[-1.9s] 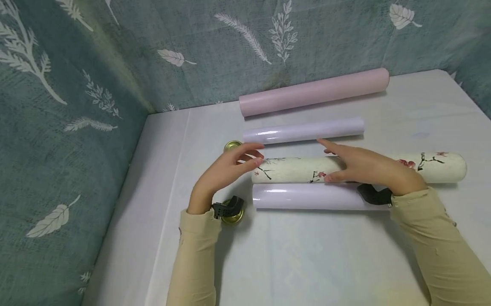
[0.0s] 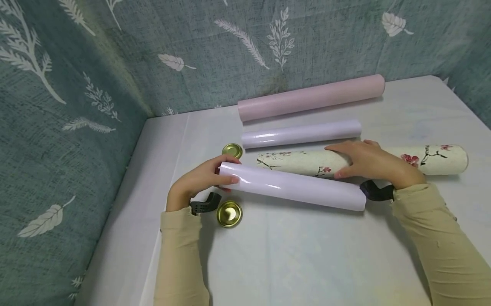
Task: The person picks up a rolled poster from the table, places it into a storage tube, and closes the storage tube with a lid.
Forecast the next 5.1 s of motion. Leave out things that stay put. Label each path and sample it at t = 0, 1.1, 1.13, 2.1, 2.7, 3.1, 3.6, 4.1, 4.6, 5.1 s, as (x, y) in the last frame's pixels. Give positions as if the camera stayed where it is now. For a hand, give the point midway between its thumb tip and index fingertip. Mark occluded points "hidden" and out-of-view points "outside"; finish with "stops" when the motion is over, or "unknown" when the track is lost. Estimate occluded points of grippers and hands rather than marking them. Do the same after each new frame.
rolled lavender-white poster: (292, 187) (258, 177) (257, 178) (237, 173) (223, 165) (209, 162) (200, 158) (198, 155) stops
cream floral storage tube: (342, 162) (339, 160) (339, 160) (346, 153) (347, 152) (349, 150) (350, 150) (348, 154) (344, 154) (343, 155)
left hand: (233, 173) (202, 150) (202, 150) (185, 145) (174, 144) (159, 147) (147, 150) (144, 152) (147, 151) (148, 148)
right hand: (323, 162) (319, 163) (320, 163) (325, 154) (326, 154) (328, 152) (330, 152) (327, 154) (324, 155) (323, 156)

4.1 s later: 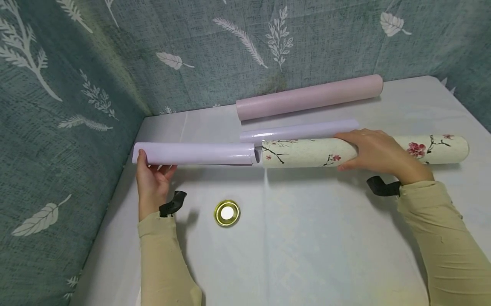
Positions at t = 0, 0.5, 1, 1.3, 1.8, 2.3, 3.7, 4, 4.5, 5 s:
rolled lavender-white poster: (196, 154) (198, 153) (199, 153) (200, 152) (199, 153) (200, 152) (211, 161) (216, 163) (217, 163) (220, 164)
cream floral storage tube: (348, 151) (344, 152) (342, 153) (342, 151) (341, 153) (341, 153) (339, 162) stops
left hand: (142, 150) (145, 149) (146, 146) (148, 147) (145, 147) (146, 145) (156, 149) (159, 151) (164, 150) (170, 154)
right hand: (326, 153) (323, 154) (322, 154) (322, 154) (320, 155) (320, 156) (317, 163) stops

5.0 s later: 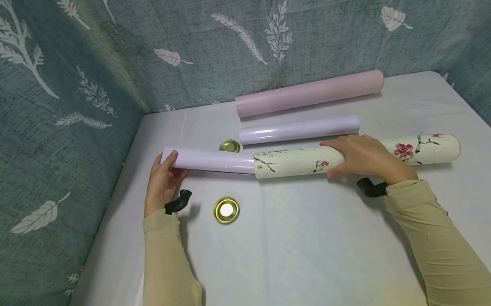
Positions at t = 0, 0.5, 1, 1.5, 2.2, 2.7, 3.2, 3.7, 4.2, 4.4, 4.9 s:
left hand: (169, 151) (170, 151) (171, 153) (175, 154) (176, 153) (178, 154) (180, 155) (182, 155) (182, 155) (182, 155) (190, 160)

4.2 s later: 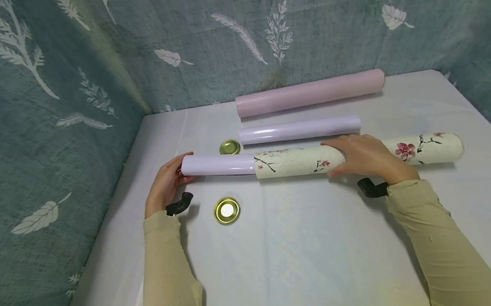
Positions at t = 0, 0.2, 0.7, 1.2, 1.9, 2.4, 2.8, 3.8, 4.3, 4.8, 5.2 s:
rolled lavender-white poster: (223, 165) (223, 165) (225, 165) (227, 167) (228, 168) (229, 168) stops
left hand: (183, 156) (183, 155) (191, 160) (196, 165) (199, 168) (202, 169) (202, 168) (203, 169) stops

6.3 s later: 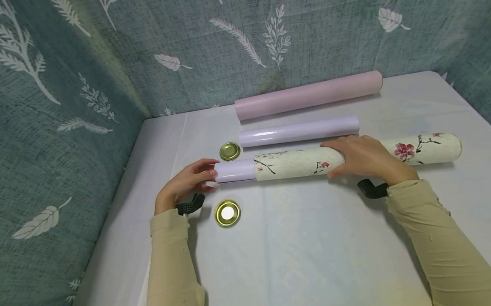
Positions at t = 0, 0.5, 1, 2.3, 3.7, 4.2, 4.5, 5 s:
left hand: (213, 169) (214, 168) (216, 168) (224, 169) (228, 170) stops

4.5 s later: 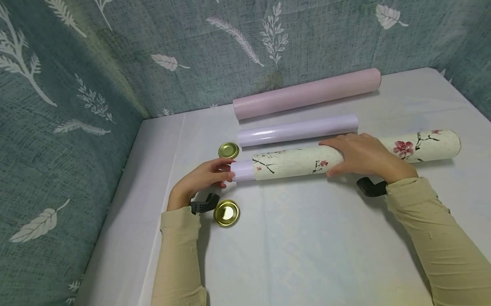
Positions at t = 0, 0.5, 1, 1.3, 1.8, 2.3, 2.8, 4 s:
left hand: (228, 170) (230, 171) (230, 171) (231, 170) (232, 171) (233, 170) (235, 169) (244, 169)

